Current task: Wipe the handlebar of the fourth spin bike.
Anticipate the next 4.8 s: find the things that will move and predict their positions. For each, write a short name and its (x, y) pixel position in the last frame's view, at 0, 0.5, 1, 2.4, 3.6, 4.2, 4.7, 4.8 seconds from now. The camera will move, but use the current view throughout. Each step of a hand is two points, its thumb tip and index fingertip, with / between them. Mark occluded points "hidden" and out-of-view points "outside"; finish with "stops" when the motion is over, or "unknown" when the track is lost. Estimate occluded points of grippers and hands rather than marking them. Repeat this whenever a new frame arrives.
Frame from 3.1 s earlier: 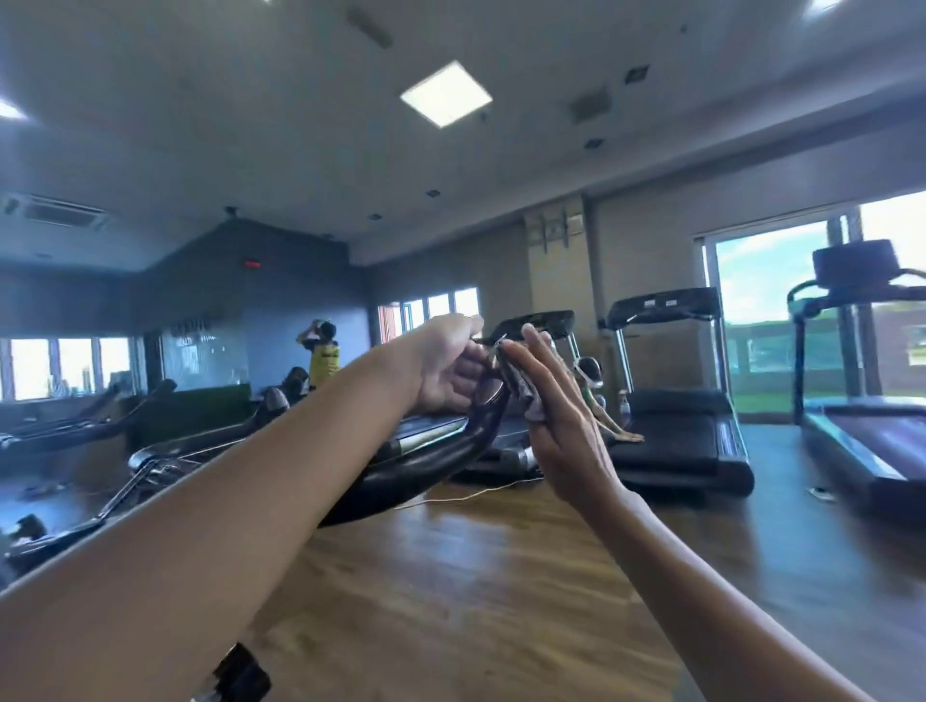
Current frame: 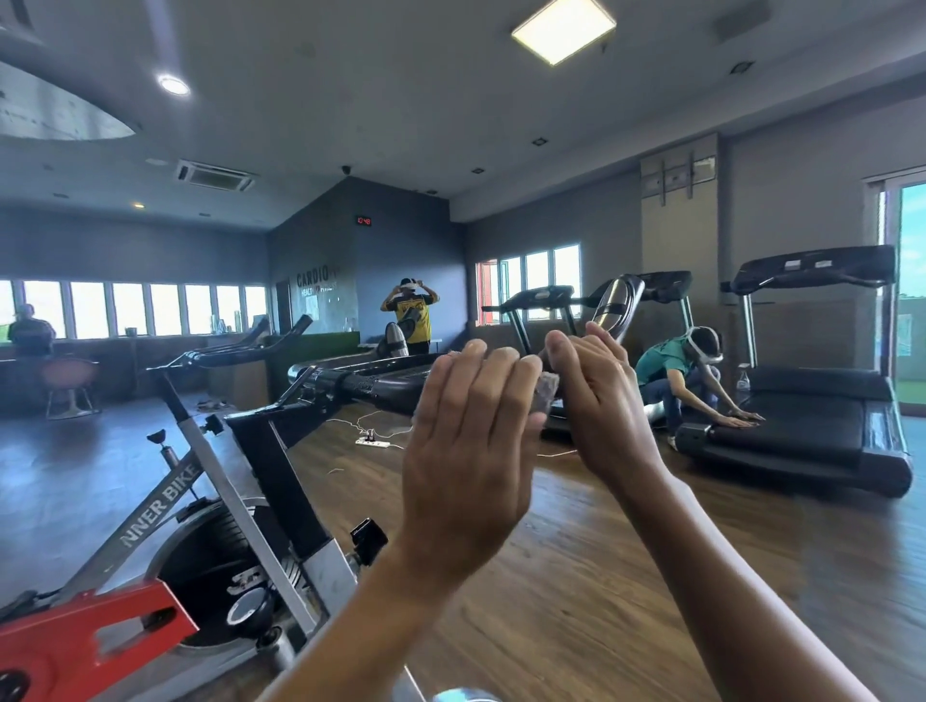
grey folded cleaning cloth: (543, 392) (429, 412) (379, 401) (456, 392) (559, 396) (510, 350) (364, 322) (355, 343)
left hand: (520, 400)/(509, 352) (396, 382)/(419, 366) (336, 377)/(377, 359) (442, 388)/(443, 355) (564, 406)/(525, 368) (497, 364)/(500, 348) (384, 322)/(392, 330) (375, 328)/(382, 341)
right hand: (564, 326)/(533, 383) (509, 320)/(489, 389) (497, 329)/(496, 401) (555, 350)/(535, 381) (556, 331)/(532, 371) (576, 325)/(545, 281) (330, 333)/(374, 296) (328, 369)/(364, 318)

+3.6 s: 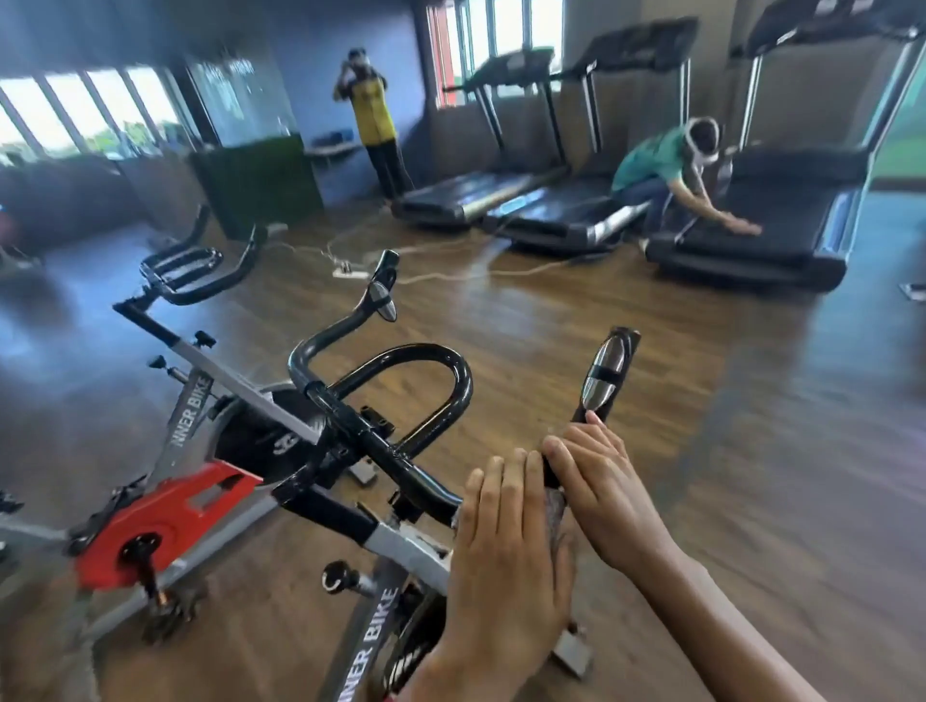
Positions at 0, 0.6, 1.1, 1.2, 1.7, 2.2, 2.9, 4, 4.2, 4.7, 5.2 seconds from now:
grey folded cleaning cloth: (554, 507) (518, 510) (382, 455) (376, 459) (388, 437) (401, 436) (362, 427) (374, 397) (381, 395) (337, 358) (300, 351)
left hand: (559, 524)/(524, 462) (510, 539)/(509, 500) (399, 445)/(403, 429) (389, 438)/(394, 430) (270, 422)/(282, 431) (299, 438)/(321, 482) (295, 439)/(322, 481) (295, 439)/(317, 478) (297, 440)/(318, 479) (292, 336)/(322, 352) (303, 356)/(295, 336)
right hand: (552, 439)/(531, 467) (573, 526)/(548, 475) (367, 513)/(379, 401) (366, 509)/(370, 404) (378, 474)/(348, 419) (374, 478)/(354, 447) (382, 429)/(332, 394) (381, 397)/(361, 401) (386, 393)/(367, 398) (334, 345)/(331, 355) (356, 314)/(358, 320)

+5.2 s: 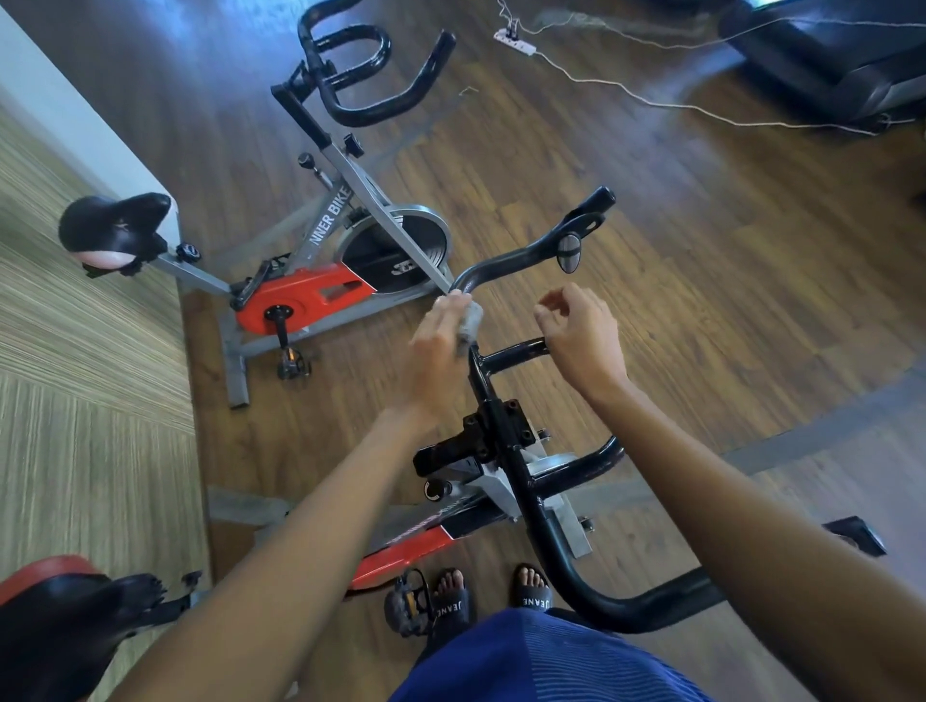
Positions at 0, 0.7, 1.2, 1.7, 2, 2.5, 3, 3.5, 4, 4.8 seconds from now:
grey folded cleaning cloth: (469, 321) (491, 350) (491, 346) (448, 350) (473, 341) (586, 387) (533, 478) (556, 459) (571, 446) (574, 337)
left hand: (471, 334)/(467, 297) (507, 365)/(468, 326) (508, 357)/(468, 318) (441, 325)/(451, 323) (469, 338)/(481, 325) (583, 374)/(564, 368) (448, 383)/(451, 400) (451, 384)/(460, 423) (451, 385)/(459, 431) (453, 382)/(467, 424)
right hand: (543, 305)/(542, 306) (527, 318)/(535, 351) (527, 317)/(537, 351) (560, 292)/(546, 304) (568, 325)/(534, 335) (632, 354)/(578, 344) (493, 511)/(508, 455) (560, 468)/(555, 438) (574, 462)/(571, 423) (562, 337)/(583, 331)

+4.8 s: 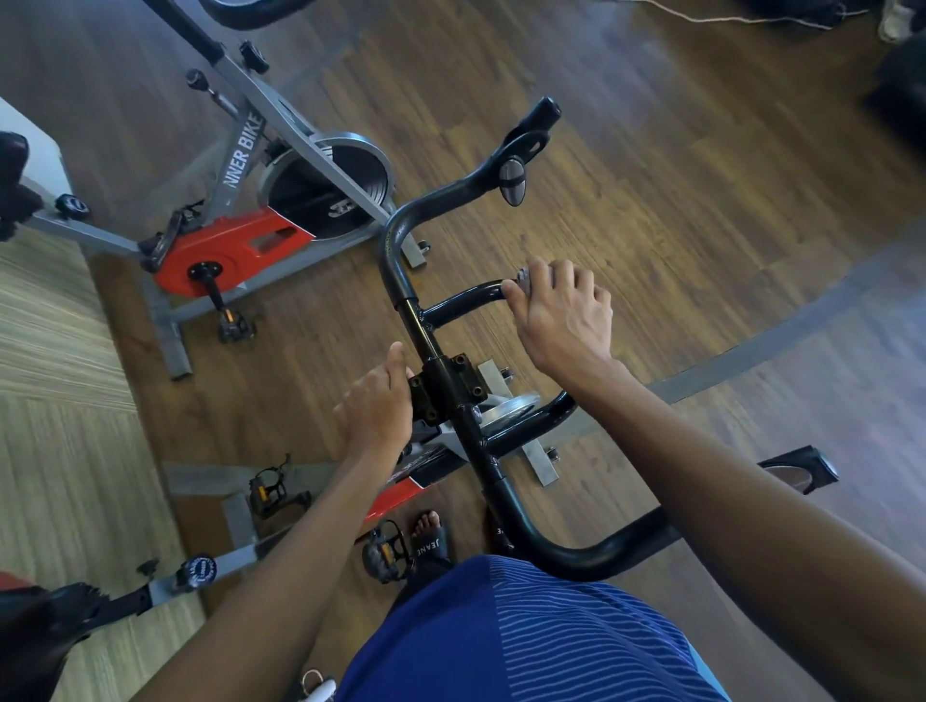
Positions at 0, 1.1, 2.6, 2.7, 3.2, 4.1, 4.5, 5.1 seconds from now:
grey folded cleaning cloth: (524, 281) (554, 287) hidden hidden (504, 435) (532, 310) (489, 289) (447, 313)
left hand: (392, 344)/(415, 386) (394, 344)/(405, 407) (386, 344)/(403, 407) (387, 345)/(402, 408) (390, 345)/(405, 403) (400, 332)/(426, 378) (400, 328)/(424, 387) (395, 328)/(419, 377)
right hand: (510, 283)/(533, 273) (551, 287)/(564, 299) (529, 363)/(567, 378) (525, 374)/(558, 394) (496, 474)/(479, 411) (581, 284)/(548, 303) (454, 275)/(486, 307) (466, 292)/(474, 289)

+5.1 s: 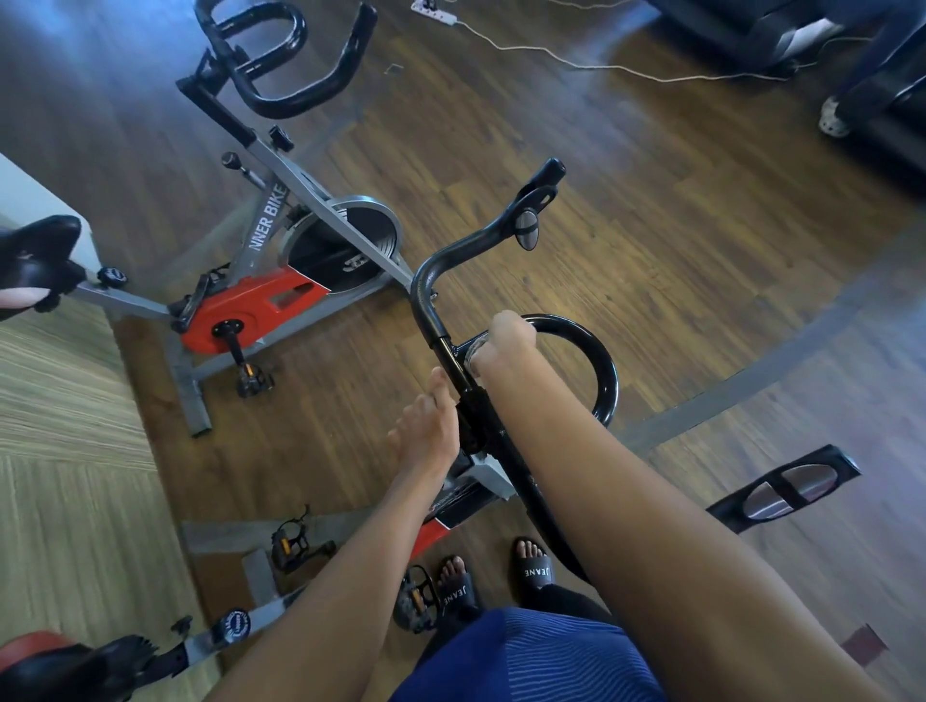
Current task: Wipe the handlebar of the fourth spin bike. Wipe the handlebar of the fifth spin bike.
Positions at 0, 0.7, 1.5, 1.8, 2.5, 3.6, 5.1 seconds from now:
grey folded cleaning cloth: (476, 349) (816, 359) outside outside (626, 218) (831, 457) (663, 568)
left hand: (434, 364)/(453, 410) (741, 300)/(759, 312) outside outside (583, 233)/(589, 230) (859, 485)/(849, 487) (859, 507)/(846, 498)
right hand: (494, 328)/(498, 325) (872, 316)/(793, 315) outside outside (601, 174)/(593, 221) (843, 404)/(862, 461) (669, 545)/(679, 605)

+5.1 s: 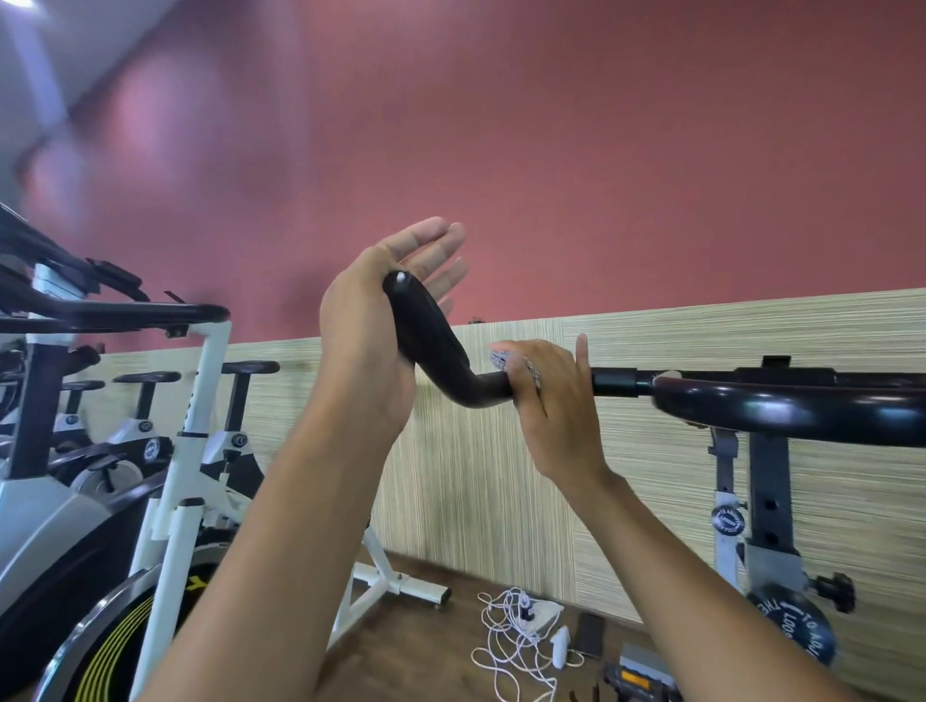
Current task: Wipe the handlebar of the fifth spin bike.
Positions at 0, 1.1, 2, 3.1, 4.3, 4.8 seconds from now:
grey folded cleaning cloth: (515, 369) (557, 372) (581, 485) (642, 401) (837, 373) outside
left hand: (400, 271)/(446, 229) (411, 378)/(413, 361) (574, 542)/(496, 442) (605, 380)/(646, 353) (868, 385)/(813, 323) (866, 334)/(851, 238)
right hand: (525, 353)/(496, 359) (561, 397)/(556, 344) (604, 483)/(607, 461) outside/(919, 404) outside/(912, 376) outside/(914, 266)

